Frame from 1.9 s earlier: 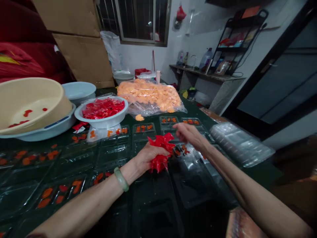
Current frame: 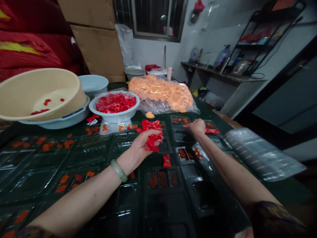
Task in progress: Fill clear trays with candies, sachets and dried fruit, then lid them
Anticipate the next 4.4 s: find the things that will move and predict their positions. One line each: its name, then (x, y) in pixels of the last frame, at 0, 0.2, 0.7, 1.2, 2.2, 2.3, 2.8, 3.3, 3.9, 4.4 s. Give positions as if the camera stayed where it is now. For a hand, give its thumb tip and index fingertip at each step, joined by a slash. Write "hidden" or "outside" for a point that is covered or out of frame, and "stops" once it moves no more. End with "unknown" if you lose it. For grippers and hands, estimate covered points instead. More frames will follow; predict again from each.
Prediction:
bunch of red sachets: (151, 134) (151, 137) (151, 140) (134, 138) (119, 149) (115, 148) (117, 166) (110, 172) (97, 163) (98, 162)
red sachet: (187, 126) (184, 125) (175, 125) (184, 120) hidden hidden (161, 133) stops
red sachet: hidden hidden hidden hidden hidden hidden (120, 148) (138, 140) (146, 135) (151, 133)
left hand: (162, 134)/(160, 133) (162, 135)/(160, 134) (161, 139)/(161, 138) (144, 136)/(144, 135) (129, 144)/(127, 142) (128, 144)/(126, 142) (131, 163)/(127, 157) (125, 172)/(125, 162) (110, 159)/(109, 150) (110, 156)/(111, 146)
right hand: (191, 124)/(191, 124) (183, 121)/(183, 124) (179, 121)/(182, 124) (186, 119)/(190, 117) (160, 138)/(159, 138) (162, 132)/(160, 132) (119, 150)/(119, 151) (135, 134)/(138, 139) (147, 134)/(149, 134) (162, 136)/(165, 134)

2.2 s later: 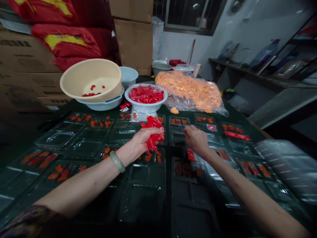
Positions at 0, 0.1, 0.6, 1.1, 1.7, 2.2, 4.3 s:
bunch of red sachets: (153, 134) (151, 132) (153, 147) (148, 150) (137, 141) (137, 140) hidden
red sachet: (191, 155) (191, 155) (191, 155) (191, 155) (191, 155) (191, 155) (234, 169)
red sachet: hidden hidden (157, 133) (170, 129) (175, 127) (178, 126) (178, 126)
left hand: (162, 131)/(161, 129) (162, 131)/(160, 129) (166, 147)/(162, 141) (162, 153)/(160, 146) (148, 140)/(146, 133) (147, 138)/(147, 130) unknown
right hand: (186, 132)/(184, 132) (188, 127)/(185, 127) (158, 133)/(157, 135) (169, 123)/(170, 128) (173, 126)/(173, 127) (185, 131)/(188, 130) (234, 169)/(236, 173)

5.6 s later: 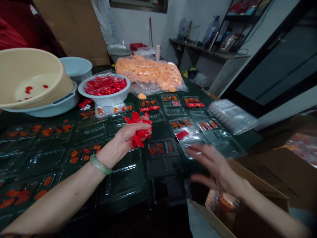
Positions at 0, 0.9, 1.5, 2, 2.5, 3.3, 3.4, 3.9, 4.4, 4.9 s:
bunch of red sachets: (139, 129) (138, 130) (139, 129) (139, 130) (153, 143) (160, 138) (162, 138) (174, 139) (190, 146) (188, 138)
red sachet: hidden hidden hidden hidden (165, 125) (192, 131) (190, 134) (197, 133) stops
red sachet: hidden hidden hidden hidden hidden hidden hidden hidden (192, 131) (212, 132)
left hand: (150, 126)/(149, 122) (150, 127)/(149, 123) (151, 126)/(150, 121) (150, 126)/(149, 121) (167, 142)/(164, 133) (172, 137)/(170, 130) (174, 137)/(172, 130) (188, 142)/(185, 134) (200, 147)/(198, 143) (202, 139)/(200, 132)
right hand: (191, 174)/(185, 151) (186, 135)/(181, 137) (183, 137)/(184, 136) (182, 134)/(183, 134) (169, 125)/(166, 124) (195, 130)/(198, 132) (196, 129)/(199, 132) (195, 121)/(193, 121) (194, 134)/(193, 134) (226, 133)/(222, 132)

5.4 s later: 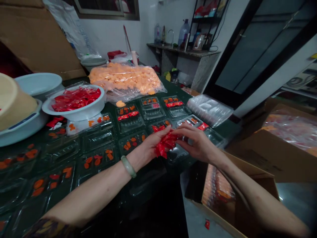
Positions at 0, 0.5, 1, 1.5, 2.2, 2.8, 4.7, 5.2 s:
bunch of red sachets: (165, 141) (164, 141) (157, 140) (154, 142) (146, 169) (124, 159) (67, 137) (32, 153)
red sachet: (172, 138) (197, 130) (194, 134) stops
left hand: (171, 127)/(174, 132) (170, 126)/(173, 134) (163, 126)/(166, 133) (159, 127)/(163, 133) (161, 160)/(159, 156) (126, 138)/(133, 145) (57, 131)/(62, 128) (22, 142)/(30, 140)
right hand: (176, 140)/(168, 137) (203, 129)/(199, 130) (214, 128)/(205, 123) (195, 131)/(199, 127) (139, 156)/(131, 150) (121, 127)/(120, 128) (62, 120)/(70, 116) (91, 104)/(92, 100)

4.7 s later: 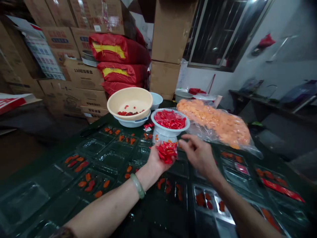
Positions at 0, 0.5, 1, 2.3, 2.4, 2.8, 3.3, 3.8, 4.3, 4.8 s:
bunch of red sachets: (167, 151) (147, 148) (144, 145) (135, 143) (140, 145) (162, 159) (164, 175) (166, 196) (157, 190) (167, 203)
pink sachet: hidden hidden (169, 118) (178, 123) (204, 143) (215, 152) (228, 163) stops
red sachet: hidden hidden hidden hidden hidden hidden hidden (164, 218) (202, 237) (201, 224)
left hand: (163, 142)/(170, 144) (146, 137)/(152, 140) (142, 135)/(148, 137) (136, 135)/(144, 135) unknown
right hand: (179, 142)/(180, 138) (176, 126)/(177, 122) (176, 117)/(176, 119) (179, 122)/(178, 125) (202, 139)/(201, 141) (230, 163)/(227, 163) (170, 199)/(168, 188) (172, 218)/(174, 226) outside outside/(202, 229)

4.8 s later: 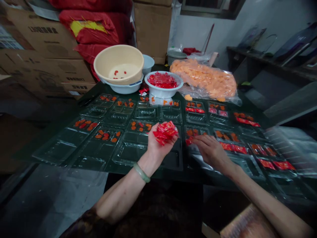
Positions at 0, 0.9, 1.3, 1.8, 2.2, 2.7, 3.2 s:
bunch of red sachets: (165, 132) (166, 133) (165, 141) (153, 130) (148, 130) (157, 132) (151, 133)
red sachet: hidden hidden (167, 133) (166, 109) stops
left hand: (160, 123)/(165, 124) (160, 125)/(165, 125) (161, 128)/(166, 129) (146, 123)/(152, 123) (142, 121)/(147, 122) (154, 124)/(157, 123) (149, 123)/(152, 123)
right hand: (197, 145)/(189, 143) (207, 143)/(207, 145) (169, 132)/(169, 133) (170, 109)/(171, 110) (165, 105)/(166, 104) (151, 115)/(153, 119) (176, 105)/(178, 106)

